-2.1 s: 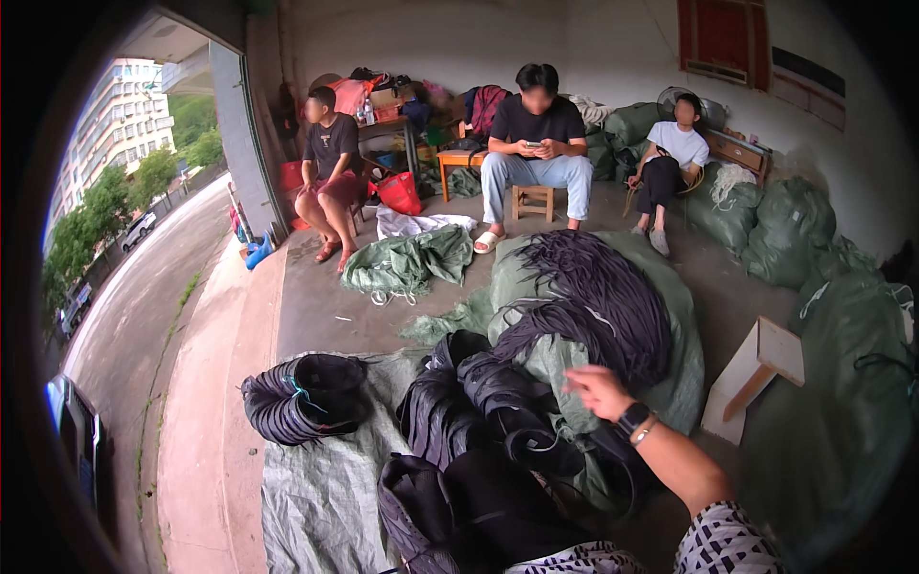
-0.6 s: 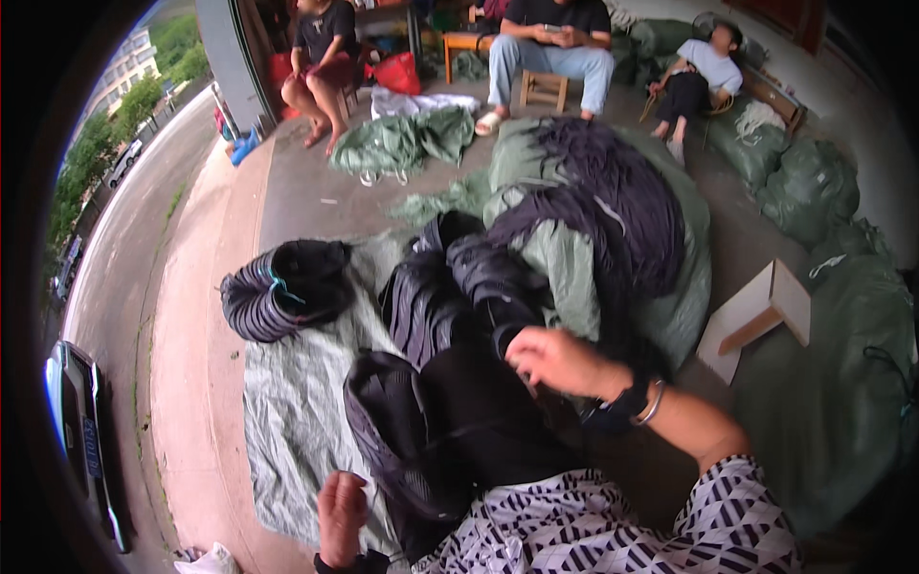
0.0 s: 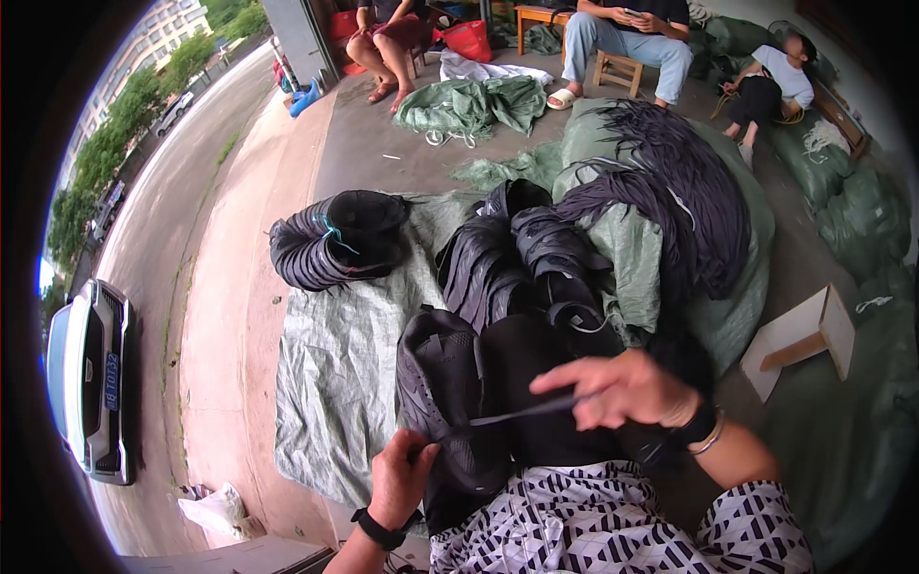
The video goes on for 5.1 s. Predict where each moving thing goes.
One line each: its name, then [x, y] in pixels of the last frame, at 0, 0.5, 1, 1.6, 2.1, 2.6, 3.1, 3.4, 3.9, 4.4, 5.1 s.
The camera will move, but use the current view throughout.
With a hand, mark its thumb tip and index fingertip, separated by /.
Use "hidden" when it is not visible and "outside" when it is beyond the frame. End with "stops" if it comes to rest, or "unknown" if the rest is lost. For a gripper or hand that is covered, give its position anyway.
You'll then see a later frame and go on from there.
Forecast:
black mesh shoe upper: [451, 399] [445, 402] [447, 401] [448, 402] [457, 391] [454, 396] [451, 388] [448, 385] [446, 386] [446, 389] [446, 379]
flat dark shoelace: [510, 415] [542, 410] [565, 416] [495, 415] [489, 402] [483, 419] [483, 423] [487, 431] hidden hidden hidden
left hand: [434, 449]/[420, 442] [426, 447]/[416, 439] [411, 456]/[406, 456] [339, 439]/[359, 440] [470, 387]/[469, 381] [466, 412]/[466, 411] [473, 414]/[468, 410] [476, 421]/[468, 416] [479, 422]/[474, 415] [481, 417]/[473, 412] [481, 406]/[474, 411]
right hand: [597, 407]/[587, 419] [820, 307]/[812, 306] [864, 352]/[864, 351] [530, 367]/[507, 342] [510, 407]/[509, 403] [493, 423]/[498, 420] [494, 431]/[498, 435] [490, 429]/[491, 440] [491, 432]/[492, 440] [489, 432]/[489, 410] [498, 433]/[491, 410]

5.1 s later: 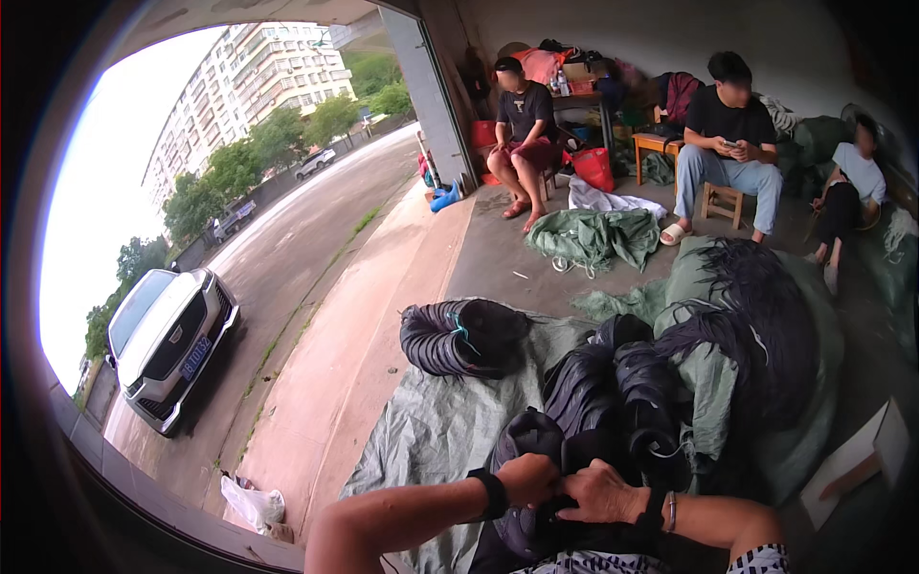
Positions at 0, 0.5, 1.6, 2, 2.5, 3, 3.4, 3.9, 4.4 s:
flat dark shoelace: hidden hidden hidden hidden [593, 486] [563, 476] [539, 485] [535, 487] [525, 492]
left hand: [552, 488]/[545, 492] [556, 490]/[543, 493] [526, 463]/[527, 457] [527, 468]/[526, 457] [505, 491]/[506, 483] [518, 504]/[513, 510] [520, 500]/[515, 509] [525, 503]/[517, 504] [525, 498]/[523, 471]
right hand: [559, 511]/[559, 493] [553, 504]/[555, 490] [555, 497]/[557, 485] [579, 466]/[569, 472] [692, 396]/[684, 402] [586, 450]/[582, 454] [531, 466]/[534, 475] [536, 485]/[534, 498] [530, 498]/[530, 496]

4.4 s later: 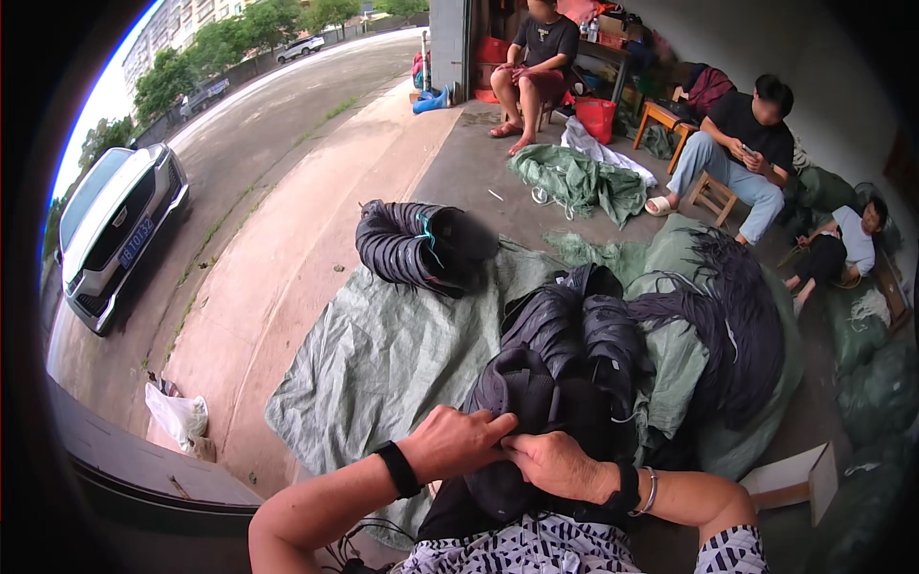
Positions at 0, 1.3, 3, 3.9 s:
black mesh shoe upper: [513, 416] [522, 416] [525, 435] [525, 422]
flat dark shoelace: [505, 445] [535, 399] [702, 387] [545, 434]
left hand: [505, 453]/[507, 420] [532, 410]/[541, 410] [587, 430]/[594, 433] [511, 454]/[493, 454]
right hand: [510, 454]/[507, 449] [562, 367]/[535, 381] unknown

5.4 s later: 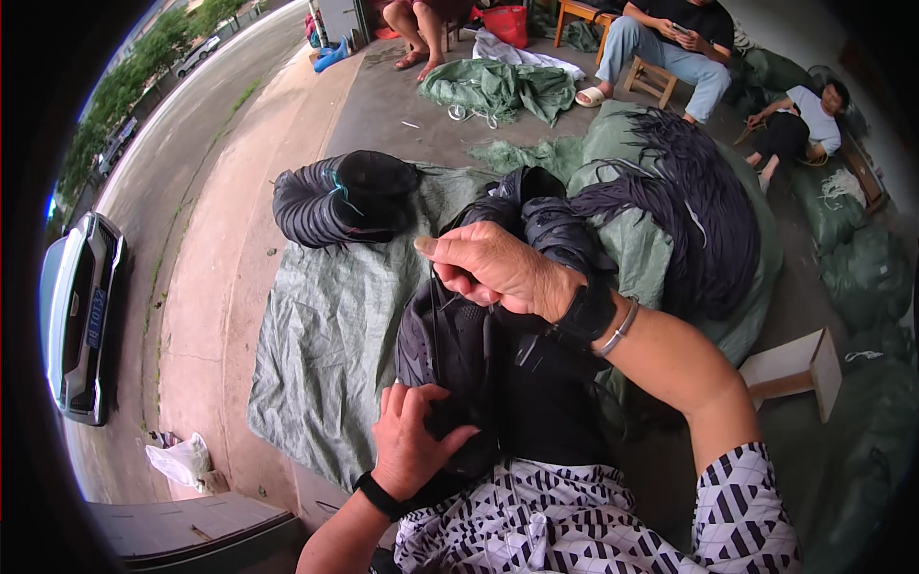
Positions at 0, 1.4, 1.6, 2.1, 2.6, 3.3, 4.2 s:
flat dark shoelace: [459, 337] [467, 365] [453, 401] [466, 348] [473, 336] [467, 344] [459, 345]
left hand: [470, 430]/[443, 402] [445, 391]/[420, 388] [440, 384]/[422, 382] [436, 406]/[422, 403] [477, 403]/[467, 397] [464, 410]/[461, 399] [433, 397]/[429, 395]
right hand: [426, 229]/[454, 264] [486, 317]/[503, 320] [447, 372]/[472, 360] [521, 326]/[553, 305] [508, 287]/[536, 268] [501, 292]/[523, 271] [506, 303]/[537, 282]

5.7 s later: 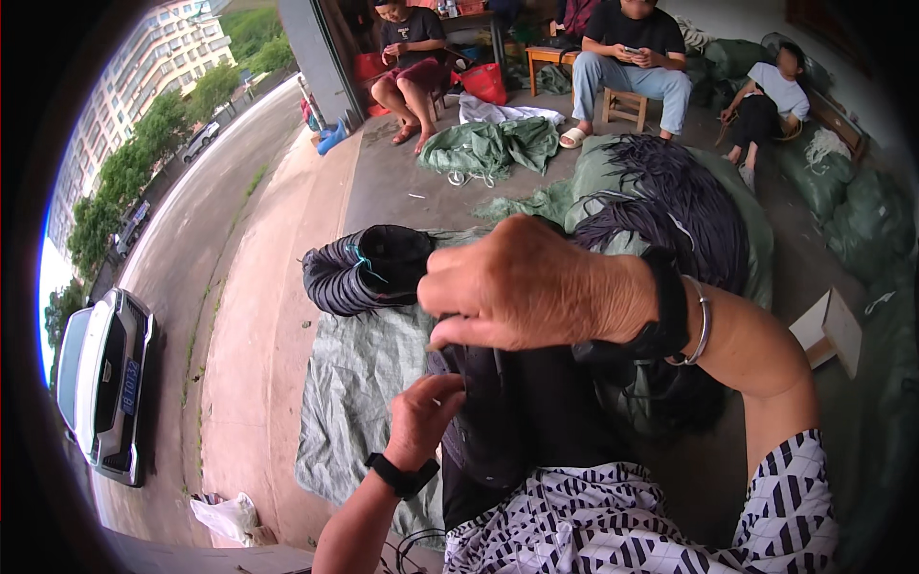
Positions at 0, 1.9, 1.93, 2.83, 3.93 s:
flat dark shoelace: [467, 366] [488, 419] [488, 419] [480, 418] [475, 400]
left hand: [458, 398]/[458, 387] [448, 418]/[451, 432] [450, 422]/[451, 436] [454, 417]/[454, 428] [459, 412]/[451, 412]
right hand: [447, 331]/[464, 301] [516, 400]/[521, 396] [516, 400]/[522, 397] [512, 410]/[518, 403] [515, 409]/[509, 392]

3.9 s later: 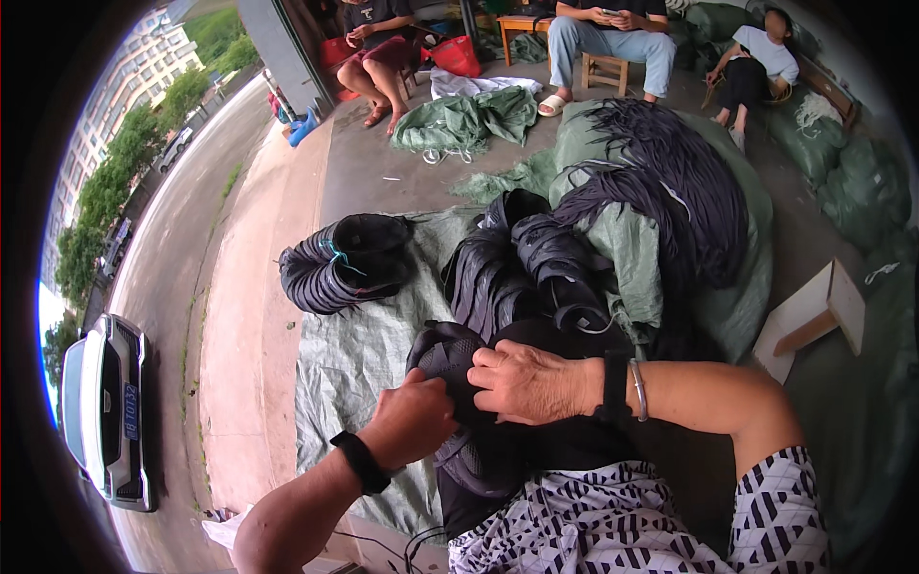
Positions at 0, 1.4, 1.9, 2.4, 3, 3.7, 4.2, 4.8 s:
black mesh shoe upper: [462, 406] [461, 368] [448, 371] [458, 400] stops
flat dark shoelace: [462, 409] hidden [424, 401] [441, 410] [456, 410] [485, 401] [505, 379] [477, 413]
left hand: [446, 422]/[438, 422] [405, 370]/[404, 377] [409, 383]/[414, 381] [245, 381]/[252, 386] [373, 441]/[385, 437] [431, 418]/[443, 400] [445, 425]/[439, 414] [441, 428]/[426, 426]
right hand: [507, 415]/[498, 399] [488, 423]/[489, 406] [430, 421]/[433, 427] [557, 303]/[548, 319] [581, 342]/[577, 349] [502, 376]/[508, 383] [546, 325]/[552, 324] [483, 434]/[494, 417]

